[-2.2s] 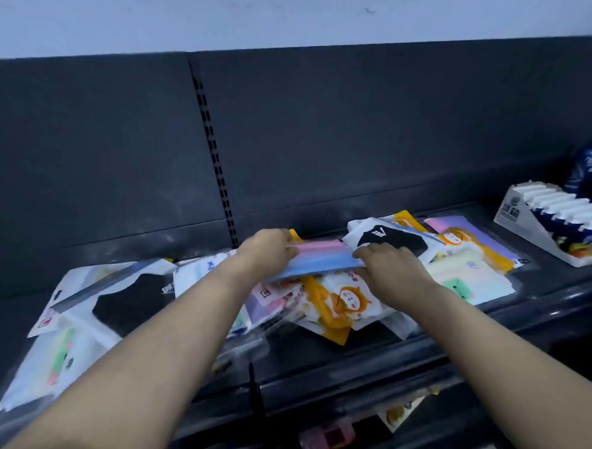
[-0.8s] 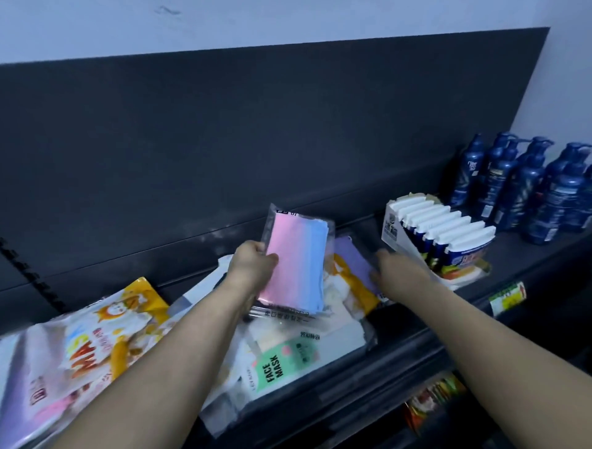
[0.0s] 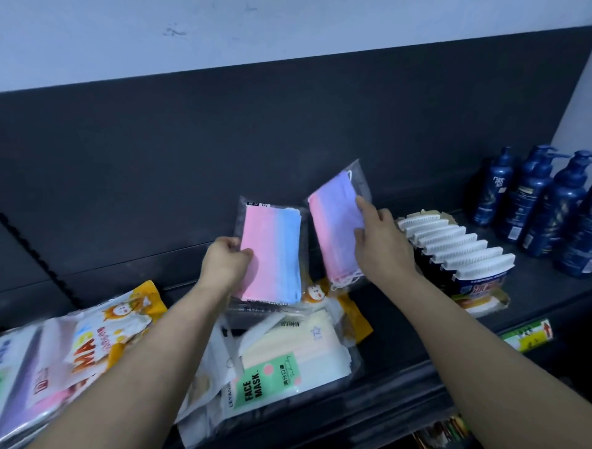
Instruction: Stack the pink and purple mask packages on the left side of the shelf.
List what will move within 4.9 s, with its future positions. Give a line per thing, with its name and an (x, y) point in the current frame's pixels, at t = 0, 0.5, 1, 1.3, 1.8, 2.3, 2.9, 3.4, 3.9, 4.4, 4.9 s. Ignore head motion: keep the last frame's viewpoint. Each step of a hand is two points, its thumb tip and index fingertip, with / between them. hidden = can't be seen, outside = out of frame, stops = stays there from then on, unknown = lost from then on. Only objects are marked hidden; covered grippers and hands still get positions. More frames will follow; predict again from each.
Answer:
pink and blue mask pack: (271, 256) (1, 367) outside outside outside outside hidden hidden hidden hidden hidden
purple and pink mask pack: (339, 227) (114, 317) outside outside outside outside outside stops
left hand: (245, 251)/(245, 251) outside unknown
right hand: (360, 226)/(361, 192) (129, 307)/(117, 265) outside outside outside outside outside outside outside outside (5, 398)/(25, 363)

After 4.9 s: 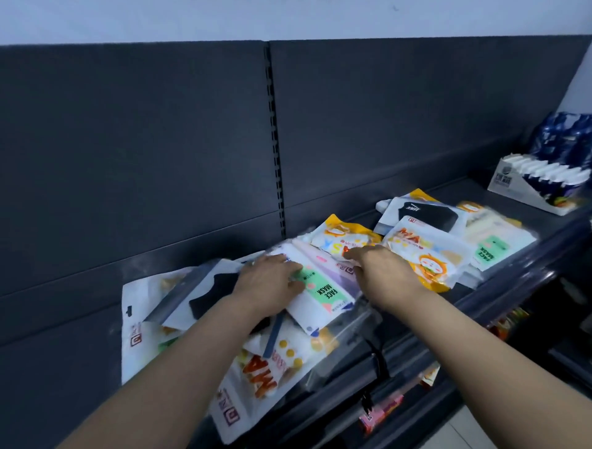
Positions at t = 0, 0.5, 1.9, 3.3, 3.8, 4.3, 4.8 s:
purple mask pack with pink edge: (331, 264) (312, 277) (278, 262) (180, 331) outside outside outside
pink and green mask pack: hidden hidden (323, 265) (275, 281) outside outside outside
white face mask pack with blue lettering: (313, 287) (264, 296) hidden hidden (236, 294) stops
yellow and white cartoon mask pack: (340, 239) (343, 234) (372, 216) stops
left hand: (302, 278)/(301, 264) (272, 286)/(277, 271) (269, 256)/(246, 245) (141, 345)/(139, 328) outside outside outside
right hand: (361, 267)/(344, 251) (313, 274)/(330, 250) (358, 254)/(352, 246) (288, 256)/(274, 223) outside outside outside

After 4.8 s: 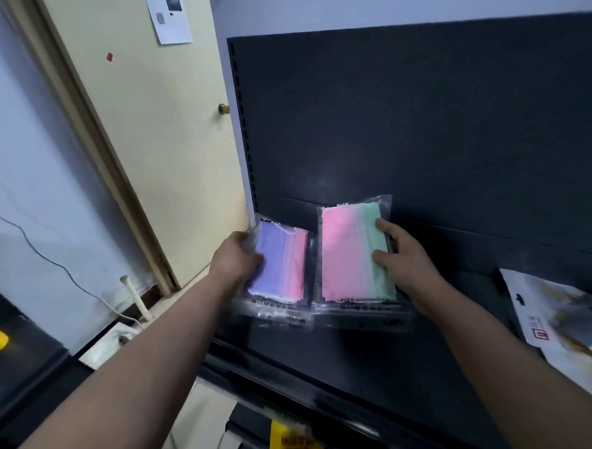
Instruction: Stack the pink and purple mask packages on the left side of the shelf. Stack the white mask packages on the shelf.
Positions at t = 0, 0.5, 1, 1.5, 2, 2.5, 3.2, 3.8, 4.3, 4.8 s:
pink and green mask pack: (357, 256) (280, 266) (283, 259) stops
white face mask pack with blue lettering: outside outside outside outside outside outside (578, 322) outside outside (590, 336)
left hand: (259, 258)/(245, 236) (237, 231)/(244, 229) (268, 232)/(279, 227) (511, 310)/(512, 306) outside outside (564, 304)/(560, 298) outside outside/(584, 322) (579, 320)/(559, 300)
right hand: (375, 255)/(375, 220) (293, 256)/(297, 231) (337, 277)/(331, 262) outside outside outside outside outside outside outside

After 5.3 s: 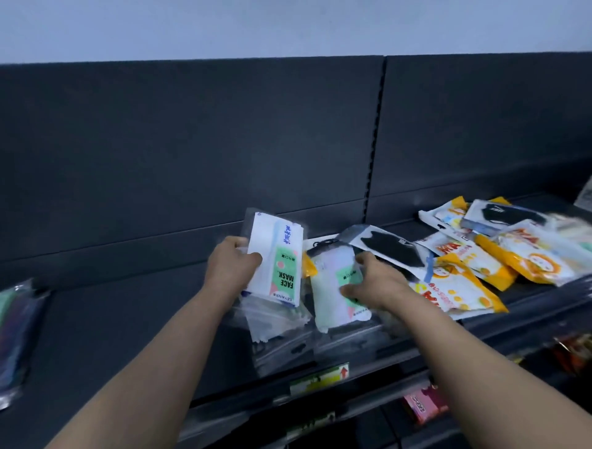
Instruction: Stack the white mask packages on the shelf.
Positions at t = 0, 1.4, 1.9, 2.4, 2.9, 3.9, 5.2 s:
white face mask pack with blue lettering: (275, 261) (121, 325) hidden hidden hidden hidden hidden
white face mask pack with green label: (339, 291) (184, 305) (116, 329) stops
pastel white face mask pack with green label: (278, 329) (278, 329) (278, 329) (278, 329) (275, 314) (340, 265) (359, 266)
pale green-white face mask pack with green label: (357, 288) (357, 288) (357, 288) (357, 288) (357, 288) hidden (270, 270)
yellow and white cartoon mask pack: (279, 264) (279, 264) (279, 264) (279, 264) (264, 267) (254, 279) hidden
left hand: (254, 255)/(250, 244) (83, 334)/(70, 316) (29, 325)/(43, 308) (174, 280)/(183, 268) (259, 283)/(263, 266) (250, 302)/(255, 275) (244, 261)/(246, 265)
right hand: (341, 289)/(358, 260) (189, 302)/(199, 262) (118, 329)/(142, 299) (261, 296)/(257, 283) (271, 310)/(293, 278) (362, 267)/(376, 246) (373, 266)/(363, 235)

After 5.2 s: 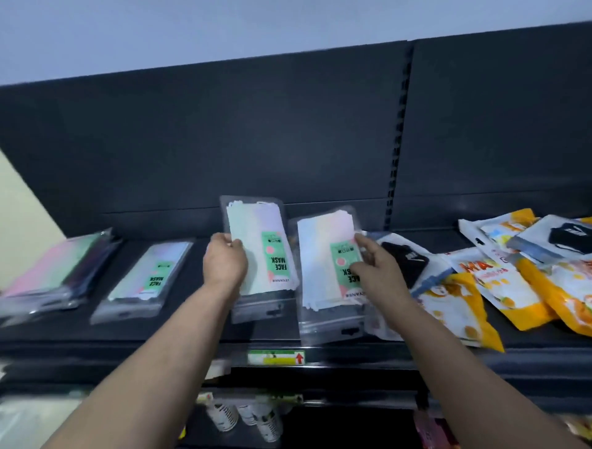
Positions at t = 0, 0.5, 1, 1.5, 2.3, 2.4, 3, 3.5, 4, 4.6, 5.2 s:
pastel white face mask pack with green label: (331, 264) (196, 254) (166, 251) (141, 268) (147, 272) stops
pale green-white face mask pack with green label: (261, 252) (142, 262) (153, 272) hidden hidden hidden hidden hidden hidden hidden hidden
yellow and white cartoon mask pack: (564, 292) (564, 292) (564, 292) (564, 292) (564, 292) (564, 292) (564, 292) (564, 292) (591, 313) (520, 262) (520, 256)
left hand: (233, 240)/(236, 244) (114, 250)/(117, 247) (123, 253)/(123, 243) (92, 255)/(101, 246) (275, 259)/(288, 250) (311, 269)/(319, 260) (485, 286)/(484, 275) (529, 243)/(526, 234) outside (576, 255)/(570, 235) outside
right hand: (352, 267)/(352, 234) (220, 255)/(230, 226) (185, 261)/(200, 229) (154, 265)/(170, 253) (345, 295)/(345, 281) (387, 306)/(382, 288) outside/(588, 322) outside outside outside outside

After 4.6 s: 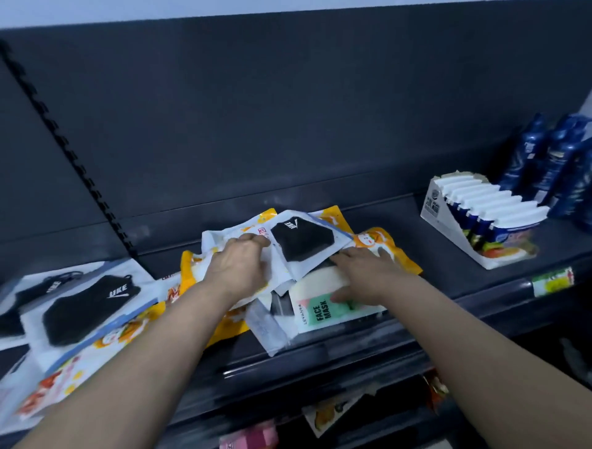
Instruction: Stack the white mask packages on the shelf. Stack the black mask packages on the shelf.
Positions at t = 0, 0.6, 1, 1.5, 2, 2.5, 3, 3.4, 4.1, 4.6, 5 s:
cream face mask pack with star: (331, 298) (361, 285) (369, 222) (230, 270) (149, 268) outside outside outside outside stops
black mask pack: (88, 310) (88, 310) (88, 310) (88, 310) (88, 310) (88, 310) (88, 310) (88, 310) (88, 310) (88, 310) (105, 304)
yellow and white cartoon mask pack: outside outside outside outside outside outside outside outside outside (54, 287) (191, 268)
yellow and white cartoon mask pack: (231, 273) (216, 272) (222, 270) (224, 270) (226, 270) (226, 270) (226, 270) (226, 270) (226, 270) (226, 270) hidden
left hand: (258, 262)/(267, 238) (269, 251)/(273, 232) (253, 243)/(264, 218) (101, 314)/(112, 290) (46, 334)/(61, 318) outside outside outside outside outside (45, 302)/(54, 292)
right hand: (329, 295)/(331, 254) (369, 272)/(364, 248) (389, 209)/(399, 206) (246, 252)/(254, 247) (140, 261)/(154, 258) (40, 310)/(42, 311) outside outside outside (29, 316)/(27, 280) (167, 295)/(174, 258)

